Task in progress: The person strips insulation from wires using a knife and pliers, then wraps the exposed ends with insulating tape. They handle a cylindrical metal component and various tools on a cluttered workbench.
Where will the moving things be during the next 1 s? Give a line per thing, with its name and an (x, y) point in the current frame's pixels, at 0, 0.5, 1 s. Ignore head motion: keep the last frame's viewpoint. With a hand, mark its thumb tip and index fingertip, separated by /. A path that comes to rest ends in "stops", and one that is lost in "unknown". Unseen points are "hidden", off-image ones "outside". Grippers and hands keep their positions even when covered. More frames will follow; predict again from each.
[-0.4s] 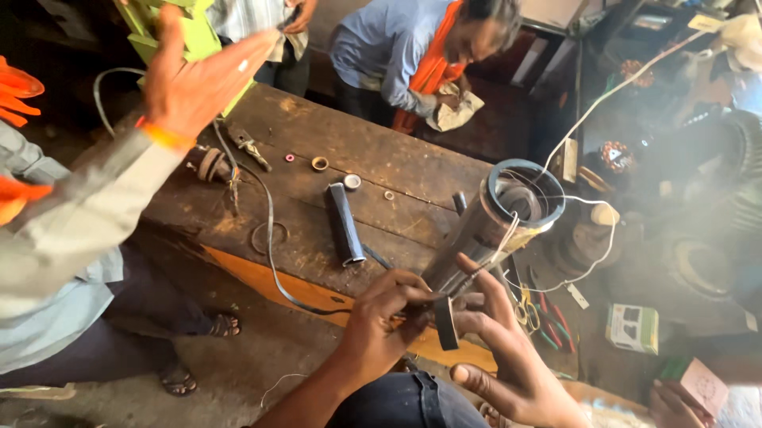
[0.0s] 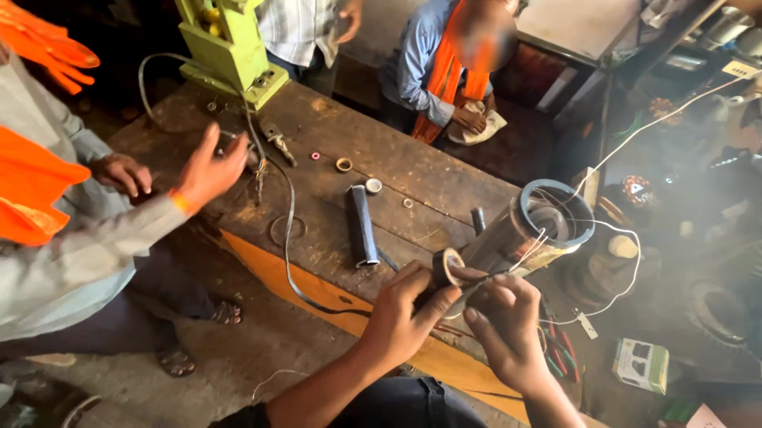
black insulating tape roll: (448, 269) (451, 286) (450, 265)
right hand: (470, 317)/(490, 284) (475, 325)/(488, 284) (465, 306)/(478, 297)

